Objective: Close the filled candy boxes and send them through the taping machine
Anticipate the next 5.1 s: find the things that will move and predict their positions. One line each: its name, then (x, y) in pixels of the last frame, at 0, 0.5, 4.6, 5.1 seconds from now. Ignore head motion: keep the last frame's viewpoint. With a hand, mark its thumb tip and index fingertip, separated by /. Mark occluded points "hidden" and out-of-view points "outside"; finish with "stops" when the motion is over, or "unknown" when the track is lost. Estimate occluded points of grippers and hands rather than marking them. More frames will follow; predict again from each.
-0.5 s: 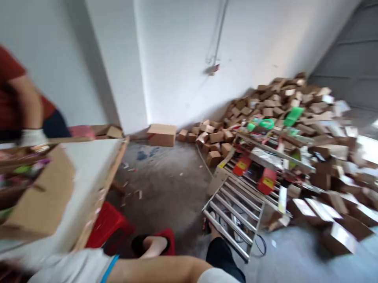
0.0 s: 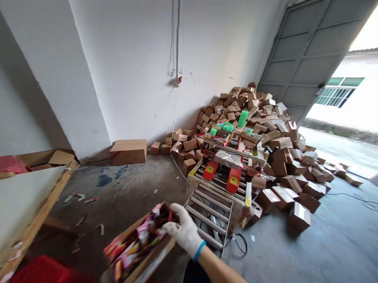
small cardboard candy box: (142, 245) (200, 210) hidden hidden
small cardboard candy box: hidden hidden outside (204, 219)
right hand: (165, 228)/(171, 206) (215, 206)/(212, 200) outside (210, 202)/(210, 189)

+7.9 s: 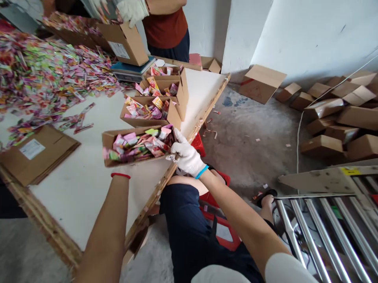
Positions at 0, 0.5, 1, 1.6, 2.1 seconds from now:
small cardboard candy box: (139, 146) (267, 215) outside outside outside
right hand: (156, 152)/(160, 139) (296, 217)/(308, 189) outside (367, 242)/outside unknown

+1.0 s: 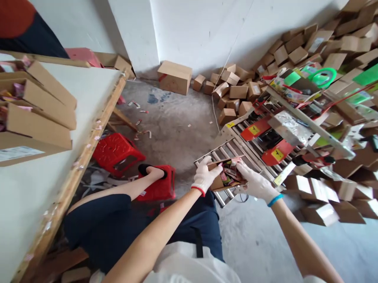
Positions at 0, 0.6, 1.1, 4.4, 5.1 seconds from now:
small cardboard candy box: (30, 136) (30, 136) (30, 136) (225, 171) (225, 171)
left hand: (220, 168)/(211, 159) (218, 174)/(211, 162) (218, 174)/(211, 163) (219, 170)/(208, 156) (218, 176)/(209, 161)
right hand: (236, 186)/(235, 164) (229, 164)/(234, 159) unknown

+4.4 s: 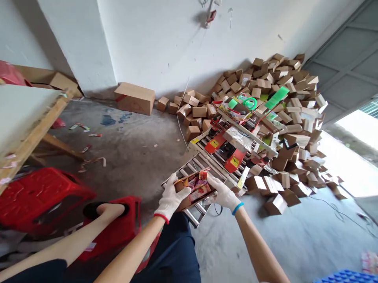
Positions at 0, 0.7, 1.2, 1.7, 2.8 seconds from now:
small cardboard candy box: (194, 189) (193, 188) (191, 191) (192, 192) (217, 153)
left hand: (188, 189)/(176, 176) (188, 196)/(178, 182) (188, 196)/(178, 183) (188, 201)/(178, 184) (166, 203)/(167, 203)
right hand: (207, 198)/(205, 178) (201, 187)/(203, 179) unknown

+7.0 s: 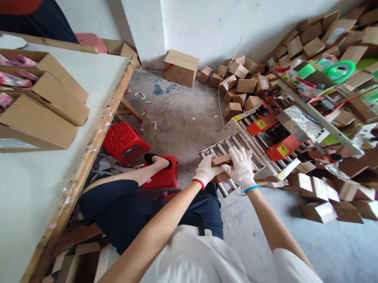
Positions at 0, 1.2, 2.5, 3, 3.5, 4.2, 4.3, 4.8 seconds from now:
small cardboard candy box: (32, 124) (32, 124) outside (215, 158) (233, 164) stops
left hand: (226, 169)/(218, 157) (166, 164)/(166, 163) unknown
right hand: (229, 163)/(231, 149) (179, 159)/(174, 153) (44, 163)/(39, 151) (235, 158)/(240, 147) (244, 175)/(245, 156) (234, 166)/(240, 153) (232, 162)/(235, 158) (229, 161)/(229, 161)

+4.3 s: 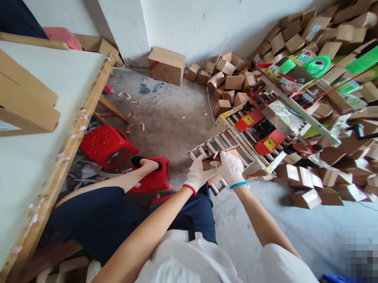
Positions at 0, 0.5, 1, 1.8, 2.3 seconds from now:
small cardboard candy box: (219, 165) (219, 166) (222, 167) (241, 147) hidden
right hand: (220, 162)/(223, 157) (217, 161)/(217, 161) (217, 174)/(219, 157) (232, 158)/(236, 147) (170, 155)/(169, 148)

